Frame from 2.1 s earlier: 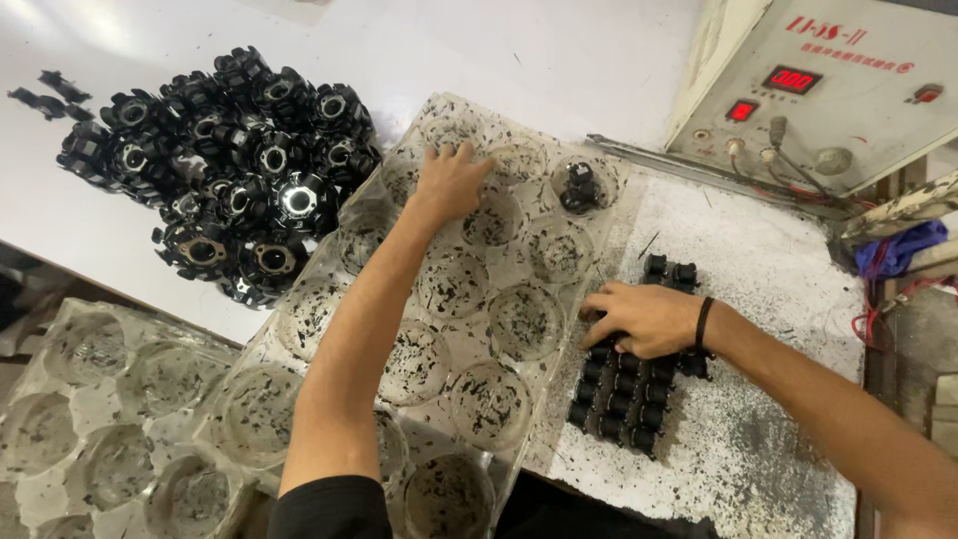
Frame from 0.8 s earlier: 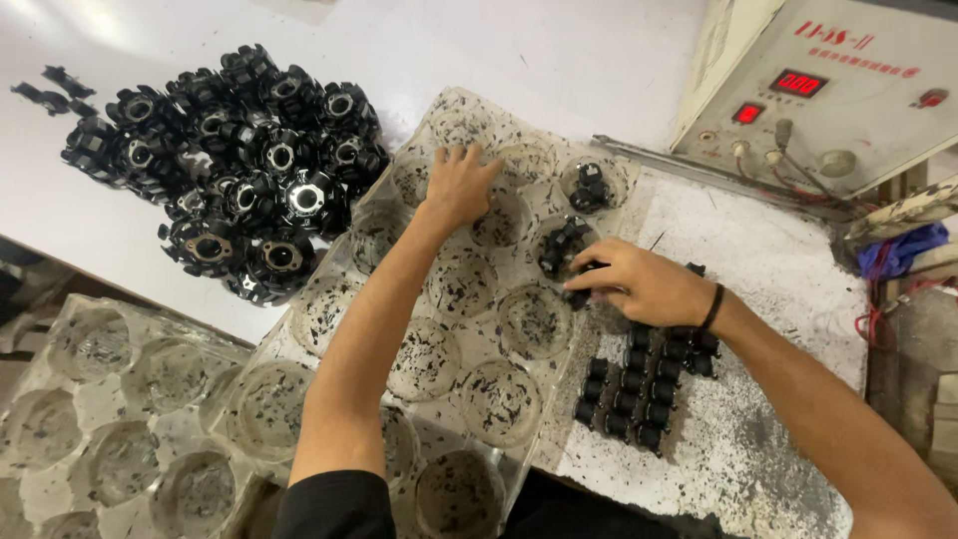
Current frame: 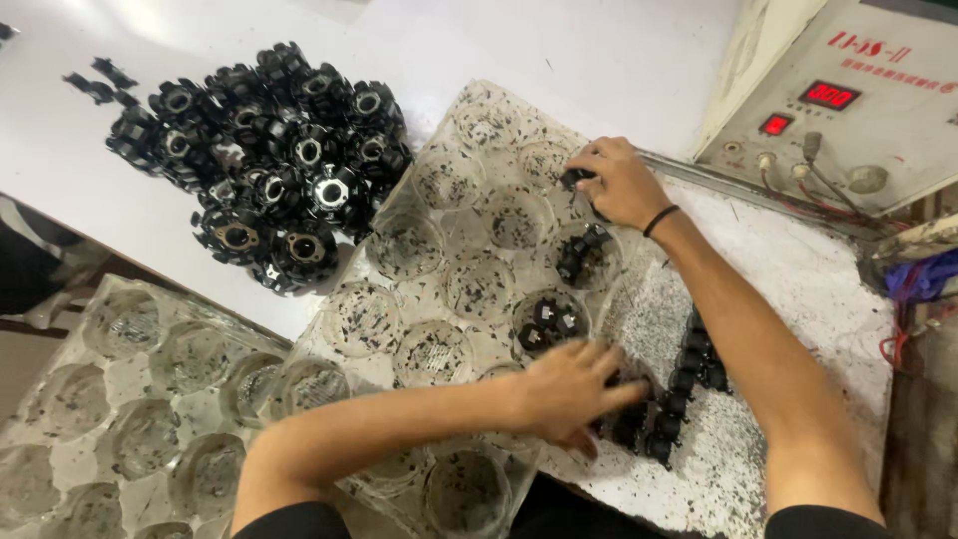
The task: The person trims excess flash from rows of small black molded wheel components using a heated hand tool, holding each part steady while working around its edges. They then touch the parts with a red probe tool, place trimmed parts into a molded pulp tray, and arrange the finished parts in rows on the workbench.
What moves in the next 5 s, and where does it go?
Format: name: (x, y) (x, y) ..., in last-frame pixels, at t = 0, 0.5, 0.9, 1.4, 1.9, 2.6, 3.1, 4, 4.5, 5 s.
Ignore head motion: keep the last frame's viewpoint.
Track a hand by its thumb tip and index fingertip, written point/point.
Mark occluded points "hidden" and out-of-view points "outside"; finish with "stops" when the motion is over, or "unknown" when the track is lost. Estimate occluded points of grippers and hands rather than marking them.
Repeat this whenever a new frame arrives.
bunch of small black bobbins: (578, 177) (537, 194) stops
bunch of small black bobbins: hidden (705, 312) (532, 230) (514, 238) stops
bunch of small black bobbins: hidden (620, 404) (635, 397) (643, 403) (574, 358) (489, 304) stops
bunch of small black bobbins: hidden hidden hidden (685, 386) (687, 383) (480, 169) stops
bunch of small black bobbins: hidden hidden hidden hidden hidden hidden (724, 375) outside stops
bunch of small black bobbins: hidden hidden hidden hidden hidden (651, 412) (666, 427) (593, 370) (415, 246) outside
bunch of small black bobbins: hidden hidden hidden hidden hidden (677, 445) (677, 445) (677, 445) (646, 390) (671, 42)
left hand: (595, 449)/(646, 376) (601, 440)/(630, 388) (614, 405)/(634, 388) (634, 418)/(649, 394) (509, 304)/(514, 281) (655, 447)/(664, 385) (655, 470)/(669, 416) (603, 400)/(624, 364) (458, 290)/(441, 247) (300, 430)/(251, 433)
right hand: (582, 189)/(572, 175) (710, 326)/(677, 312) (573, 239)/(549, 227) (698, 404)/(651, 363) (693, 410)/(666, 377) (554, 157)/(540, 144) (712, 401)/(700, 362) (675, 383)/(653, 352) (614, 429)/(640, 404) (617, 289)/(631, 277)

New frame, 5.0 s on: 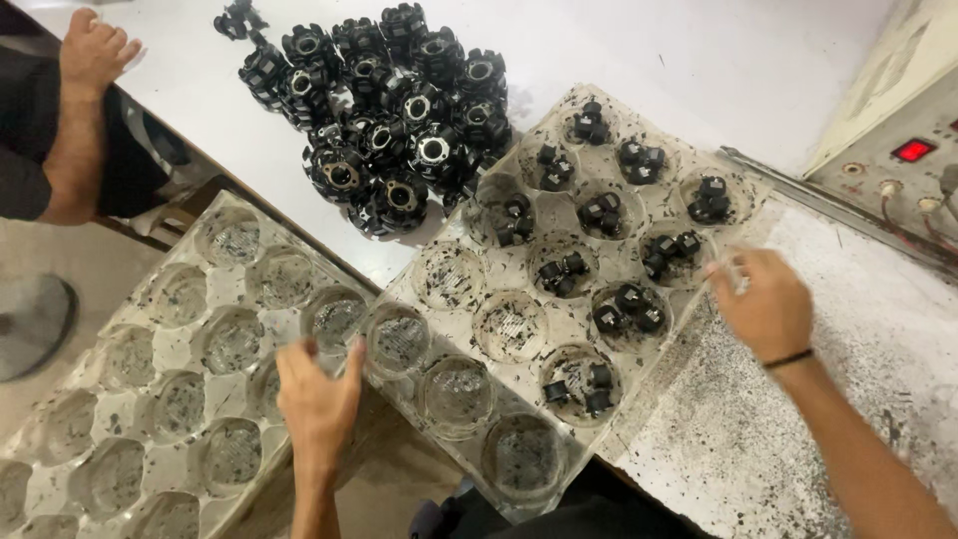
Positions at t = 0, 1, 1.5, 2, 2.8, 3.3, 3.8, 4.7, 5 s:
molded tray with round cells: (551, 292) (655, 257) (712, 93) outside (784, 24) stops
black toothed stator wheel: hidden hidden hidden hidden (505, 181) (665, 208) (835, 358) (845, 364) (869, 354)
left hand: (371, 344)/(325, 339) (568, 366)/(568, 327) (610, 161)/(618, 166) (706, 27)/(667, 59) (499, 209)/(515, 173) (660, 237)/(664, 206) (789, 359)/(808, 322) (795, 402)/(824, 358) (822, 383)/(850, 352)
right hand: (696, 273)/(711, 264) (831, 96)/(853, 74) outside outside (916, 365)/(944, 339) outside (827, 378)/(840, 349) (957, 367)/outside outside

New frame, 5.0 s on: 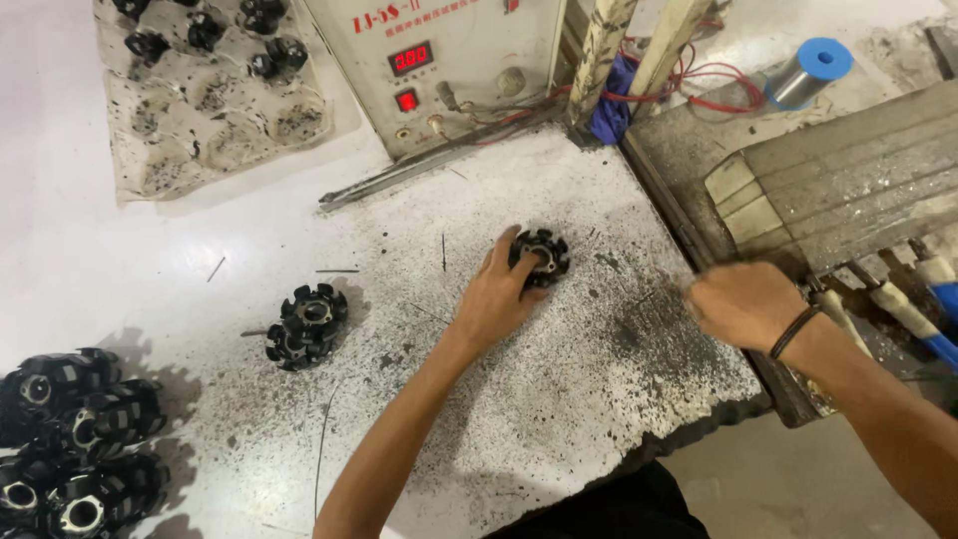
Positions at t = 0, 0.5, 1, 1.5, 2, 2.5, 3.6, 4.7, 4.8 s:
black toothed stator wheel: (539, 256) (546, 226) (553, 183) (555, 140) (567, 137) stops
black toothed stator wheel: (314, 310) (328, 301) (586, 254) (579, 199) (586, 185) (581, 189) (602, 184) stops
black toothed stator wheel: (293, 344) (293, 344) (293, 344) (293, 344) (293, 344) (597, 283) (633, 236) (633, 241) (639, 245)
black toothed stator wheel: hidden hidden hidden hidden hidden hidden (135, 397) (662, 310) (661, 301)
left hand: (545, 296)/(535, 257) (358, 312)/(328, 293) (570, 259)/(559, 235) (559, 167)/(551, 141) (461, 246)/(432, 201) (616, 308)/(580, 250) (171, 367)/(104, 390) (644, 277)/(635, 246) (633, 280)/(625, 242)
right hand: (694, 295)/(692, 286) (555, 262)/(560, 235) (619, 275)/(589, 239) (571, 238)/(590, 209) (587, 234)/(594, 189) (602, 237)/(598, 203) unknown

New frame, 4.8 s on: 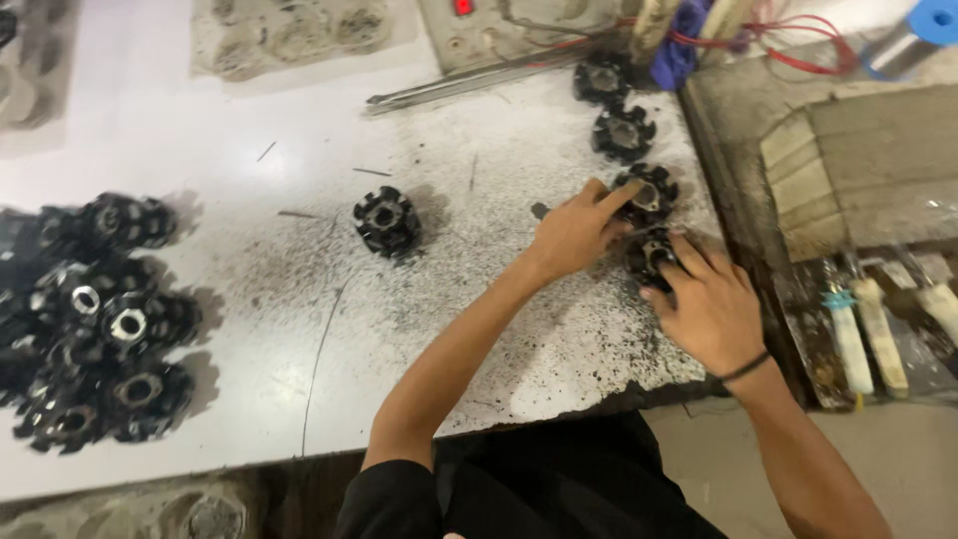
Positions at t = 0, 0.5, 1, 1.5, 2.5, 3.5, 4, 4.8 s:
black toothed stator wheel: (385, 217) (442, 229) (687, 344) (688, 322) (673, 322) stops
black toothed stator wheel: hidden (391, 227) (391, 227) (391, 227) (489, 161) (531, 85) (540, 89) (540, 89)
black toothed stator wheel: hidden hidden hidden (133, 323) (230, 231) (530, 135) (543, 143) (552, 140)
black toothed stator wheel: hidden hidden hidden hidden hidden (313, 188) (318, 186) (552, 212)
left hand: (625, 225)/(626, 185) (472, 264)/(459, 242) (647, 301)/(658, 262) (499, 238)/(471, 188) (285, 264)/(249, 236) (539, 113)/(526, 71) (364, 183)/(328, 187) (549, 174)/(550, 141)
right hand: (649, 298)/(667, 273) (638, 293)/(660, 272) (665, 379)/(688, 350) (651, 338)/(688, 313) (499, 194)/(507, 173) (529, 173)/(551, 155) (559, 184)/(564, 148) (547, 253)/(565, 227)

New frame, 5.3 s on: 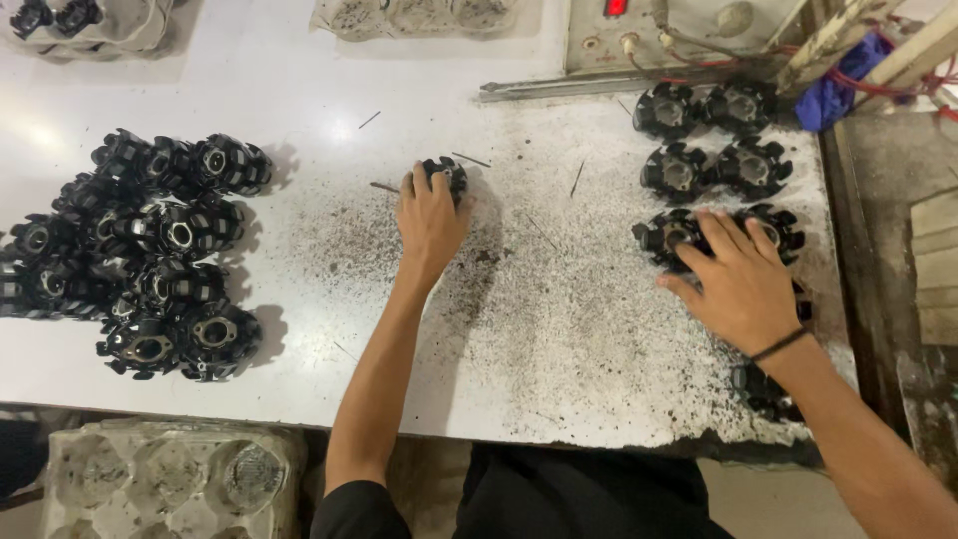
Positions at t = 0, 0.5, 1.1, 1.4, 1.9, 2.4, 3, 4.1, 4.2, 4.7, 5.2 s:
black toothed stator wheel: (440, 180) (680, 327) (686, 303) (686, 303) (686, 303) (691, 310) (683, 308) stops
black toothed stator wheel: (219, 162) (219, 162) (219, 162) (217, 154) (394, 193) (689, 404) (687, 381) stops
black toothed stator wheel: hidden hidden hidden hidden hidden (456, 208) (450, 195) (584, 135) (591, 117) stops
black toothed stator wheel: hidden hidden hidden hidden hidden hidden hidden (584, 206) (592, 179) (606, 171) (606, 171)
left hand: (477, 200)/(442, 179) (665, 293)/(675, 261) (430, 177)/(395, 139) (259, 156)/(218, 150) (405, 214)/(389, 189) (669, 393)/(688, 347) (486, 215)/(456, 196) (584, 170)/(585, 138) (591, 152)/(594, 121) (468, 172)/(450, 126) (279, 307)/(211, 304)
right hand: (667, 281)/(685, 251) (679, 358)/(686, 325) (673, 367)/(695, 307) (679, 342)/(705, 290) (678, 349)/(694, 321) (691, 434)/(699, 401) (670, 371)/(693, 336) (573, 244)/(599, 213) (574, 224)/(602, 199) (587, 258)/(614, 196) (592, 229)/(611, 182)

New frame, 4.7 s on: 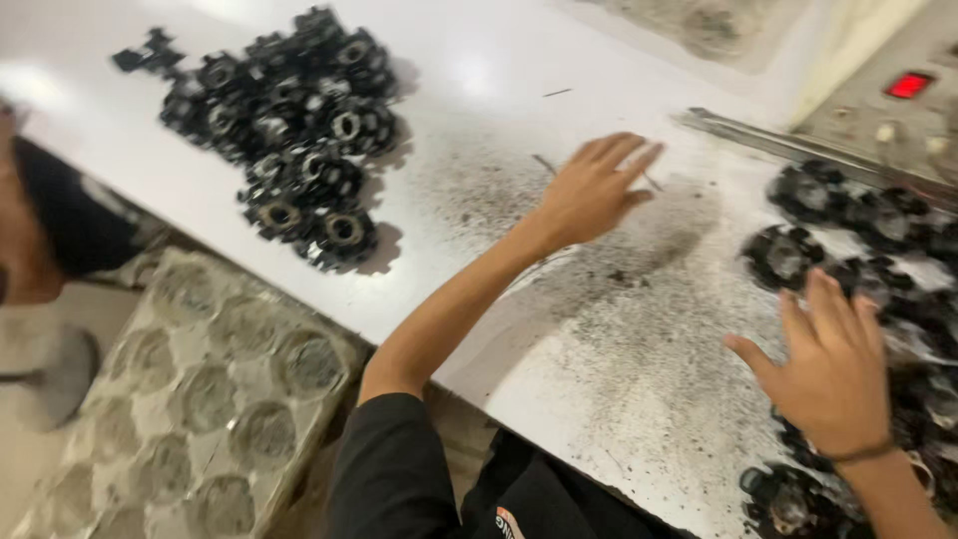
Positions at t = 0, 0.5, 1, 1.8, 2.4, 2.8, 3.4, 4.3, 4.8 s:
black toothed stator wheel: hidden hidden hidden (530, 232) (745, 347) (745, 328) (749, 334) stops
black toothed stator wheel: hidden hidden hidden hidden (531, 237) (531, 237) (676, 388) (721, 405) (722, 408)
black toothed stator wheel: hidden hidden hidden (452, 256) (452, 256) (452, 256) (452, 256) (452, 256) (594, 381)
black toothed stator wheel: hidden hidden hidden hidden (506, 271) (506, 271) (506, 271) (517, 268) (557, 256)
stack of black stator wheels: (341, 235) (357, 236) (479, 187) stops
stack of black stator wheels: (278, 216) (278, 216) (268, 193) (391, 231) stops
left hand: (643, 197)/(650, 145) (401, 241)/(349, 211) (318, 179)/(285, 155) (560, 274)/(533, 225) (732, 289)/(759, 259) (697, 276)/(718, 228) (674, 422)/(668, 371) (561, 286)/(514, 265) (577, 425)/(598, 393)
right hand: (730, 339)/(791, 292) (745, 312)/(793, 276) (753, 309)/(789, 268) (757, 298)/(788, 268) (733, 389)/(747, 361) (709, 360)/(749, 342) (726, 374)/(748, 343) (697, 438)/(730, 413) (700, 442)/(723, 413)

